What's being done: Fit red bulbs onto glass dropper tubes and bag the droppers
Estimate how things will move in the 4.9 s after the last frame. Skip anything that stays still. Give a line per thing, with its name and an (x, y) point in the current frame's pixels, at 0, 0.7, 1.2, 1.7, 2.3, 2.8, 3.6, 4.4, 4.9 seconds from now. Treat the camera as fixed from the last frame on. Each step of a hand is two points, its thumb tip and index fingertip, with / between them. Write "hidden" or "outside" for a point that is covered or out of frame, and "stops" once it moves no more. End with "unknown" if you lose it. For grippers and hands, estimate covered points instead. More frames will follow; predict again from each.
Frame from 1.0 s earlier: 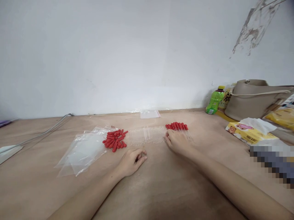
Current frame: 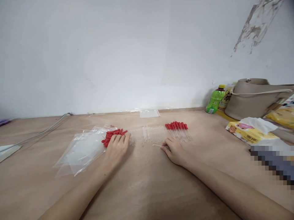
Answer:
glass dropper tube: (159, 145) (157, 148) (156, 151) (157, 153) (155, 153) (154, 155) (152, 154) hidden hidden
left hand: (129, 141)/(131, 136) (147, 151)/(149, 152) (147, 152)/(150, 152) (149, 156)/(152, 158) (148, 155)/(151, 154) (148, 156)/(150, 156) (148, 157)/(150, 156) (147, 159)/(153, 151) (147, 159)/(152, 152)
right hand: (163, 147)/(164, 148) (162, 150)/(158, 149) (160, 153)/(156, 153) (161, 154)/(155, 155) (161, 153)/(157, 154) (157, 154)/(156, 156) (154, 155)/(156, 160) (173, 128)/(177, 135) (171, 130)/(174, 134)

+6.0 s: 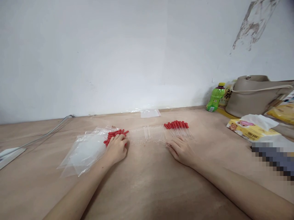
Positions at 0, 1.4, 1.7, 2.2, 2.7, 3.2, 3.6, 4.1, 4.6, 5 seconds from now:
glass dropper tube: (167, 144) (156, 147) (155, 149) (157, 153) (156, 154) (157, 151) (157, 153) (156, 154) (167, 138) hidden
red rubber bulb: hidden (146, 147) (145, 148) (148, 155) (147, 154) (146, 152) (147, 155) (147, 155) (160, 132) (175, 124)
left hand: (123, 145)/(129, 144) (148, 150)/(149, 146) (149, 151)/(150, 148) (150, 155)/(153, 157) (150, 156)/(153, 157) (148, 154)/(149, 145) (150, 157)/(151, 147) (150, 157)/(151, 147) (144, 154)/(145, 156) (147, 159)/(147, 153)
right hand: (169, 146)/(167, 146) (160, 151)/(157, 149) (160, 152)/(156, 151) (160, 154)/(157, 155) (160, 153)/(156, 154) (161, 152)/(160, 152) (162, 152)/(159, 154) (160, 153)/(160, 157) (170, 139)/(170, 143) (176, 128)/(178, 134)

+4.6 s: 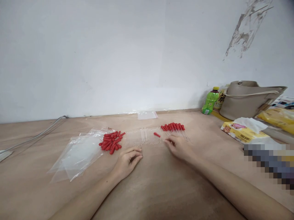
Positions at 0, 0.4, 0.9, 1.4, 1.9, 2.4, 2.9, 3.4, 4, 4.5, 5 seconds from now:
red rubber bulb: (157, 134) (172, 126) hidden hidden hidden hidden hidden hidden hidden hidden hidden
glass dropper tube: hidden hidden hidden hidden (162, 142) (160, 143) (156, 151) (155, 152) (154, 154) (154, 153) (153, 156)
red rubber bulb: hidden hidden hidden hidden hidden (134, 145) (145, 156) (144, 151) (144, 155) (143, 155) (143, 157)
left hand: (141, 157)/(142, 158) (144, 161)/(144, 155) (144, 161)/(146, 152) (144, 161)/(147, 153) (123, 145)/(122, 143) (132, 148)/(133, 145) (147, 156)/(149, 155) (146, 153)/(148, 154) (147, 157)/(149, 158) (146, 156)/(148, 150) (147, 160)/(149, 151)
right hand: (167, 141)/(167, 145) (173, 130)/(175, 136) (166, 131)/(169, 136) (163, 133)/(163, 134) (165, 145)/(160, 143) (165, 146)/(162, 145) (161, 152)/(158, 152) (159, 154)/(156, 155) (160, 153)/(154, 155) (157, 154)/(156, 154) (157, 156)/(156, 159)

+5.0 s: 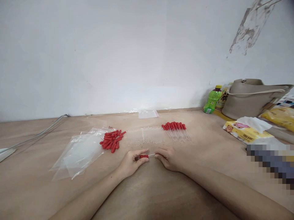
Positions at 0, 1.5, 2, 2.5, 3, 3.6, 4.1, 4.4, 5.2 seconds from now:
glass dropper tube: hidden hidden hidden hidden (162, 143) (157, 144) (152, 149) (152, 152) (154, 153)
left hand: (148, 159)/(149, 150) (143, 156)/(148, 154) (143, 156)/(148, 154) (144, 157)/(148, 154) (115, 149)/(114, 147) (138, 155)/(142, 153) (143, 152)/(144, 153) (144, 154)/(145, 153) (147, 157)/(148, 156)
right hand: (157, 155)/(157, 158) (166, 131)/(169, 136) (165, 132)/(168, 135) (164, 133)/(166, 135) (163, 144)/(163, 147) (163, 147)/(158, 144) (157, 152)/(153, 151) (157, 154)/(153, 154) (158, 154)/(154, 153)

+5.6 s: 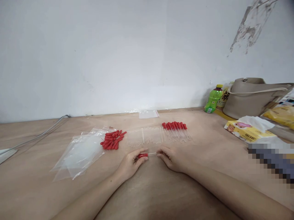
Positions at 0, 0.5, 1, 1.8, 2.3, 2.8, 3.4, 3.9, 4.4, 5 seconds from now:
glass dropper tube: (154, 153) (154, 155) (153, 157) (165, 137) hidden hidden hidden hidden hidden hidden
red rubber bulb: (143, 155) (143, 156) (143, 158) (157, 132) hidden hidden hidden hidden hidden hidden
glass dropper tube: hidden hidden hidden hidden hidden hidden hidden (160, 145) (159, 145) (152, 151)
red rubber bulb: hidden hidden hidden hidden hidden hidden hidden hidden (124, 127) (140, 152)
left hand: (146, 158)/(148, 150) (148, 159)/(149, 158) (149, 160)/(150, 160) (143, 157)/(144, 148) (145, 158)/(148, 155) (145, 158)/(149, 156) (135, 146)/(137, 144) (126, 131)/(124, 132) (126, 129)/(127, 129) (144, 154)/(146, 153)
right hand: (160, 154)/(158, 156) (160, 155)/(157, 157) (157, 157)/(155, 159) (167, 138)/(168, 143) (170, 129)/(173, 134) (165, 132)/(167, 133) (163, 137)/(163, 138) (164, 148)/(160, 146) (164, 148)/(160, 147) (159, 154)/(154, 152)

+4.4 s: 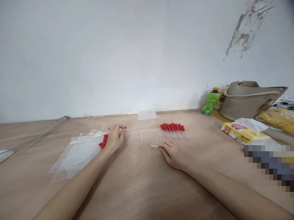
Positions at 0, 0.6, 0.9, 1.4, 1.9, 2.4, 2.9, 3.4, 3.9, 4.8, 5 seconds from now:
glass dropper tube: (157, 147) (150, 152) (151, 155) (151, 156) (151, 155) (151, 156) (150, 157) (150, 158) (155, 153) (173, 132) (173, 133)
red rubber bulb: (123, 129) (139, 153) (141, 157) (141, 159) (140, 156) (141, 159) (141, 159) (141, 160) (145, 151) (170, 127) (169, 127)
left hand: (125, 131)/(125, 131) (142, 155)/(144, 154) (144, 158)/(145, 159) (145, 160)/(147, 161) (143, 158)/(145, 154) (144, 161)/(146, 159) (144, 161)/(147, 160) (144, 161)/(147, 160) (140, 158)/(143, 148) (142, 159)/(146, 154) (142, 159)/(146, 153)
right hand: (162, 150)/(158, 149) (157, 155)/(152, 154) (157, 156)/(150, 155) (157, 157)/(152, 158) (157, 156)/(154, 157) (157, 157)/(154, 158) (155, 158)/(153, 161) (154, 158)/(156, 164) (158, 153)/(158, 156) (171, 131)/(175, 135) (170, 132)/(173, 136)

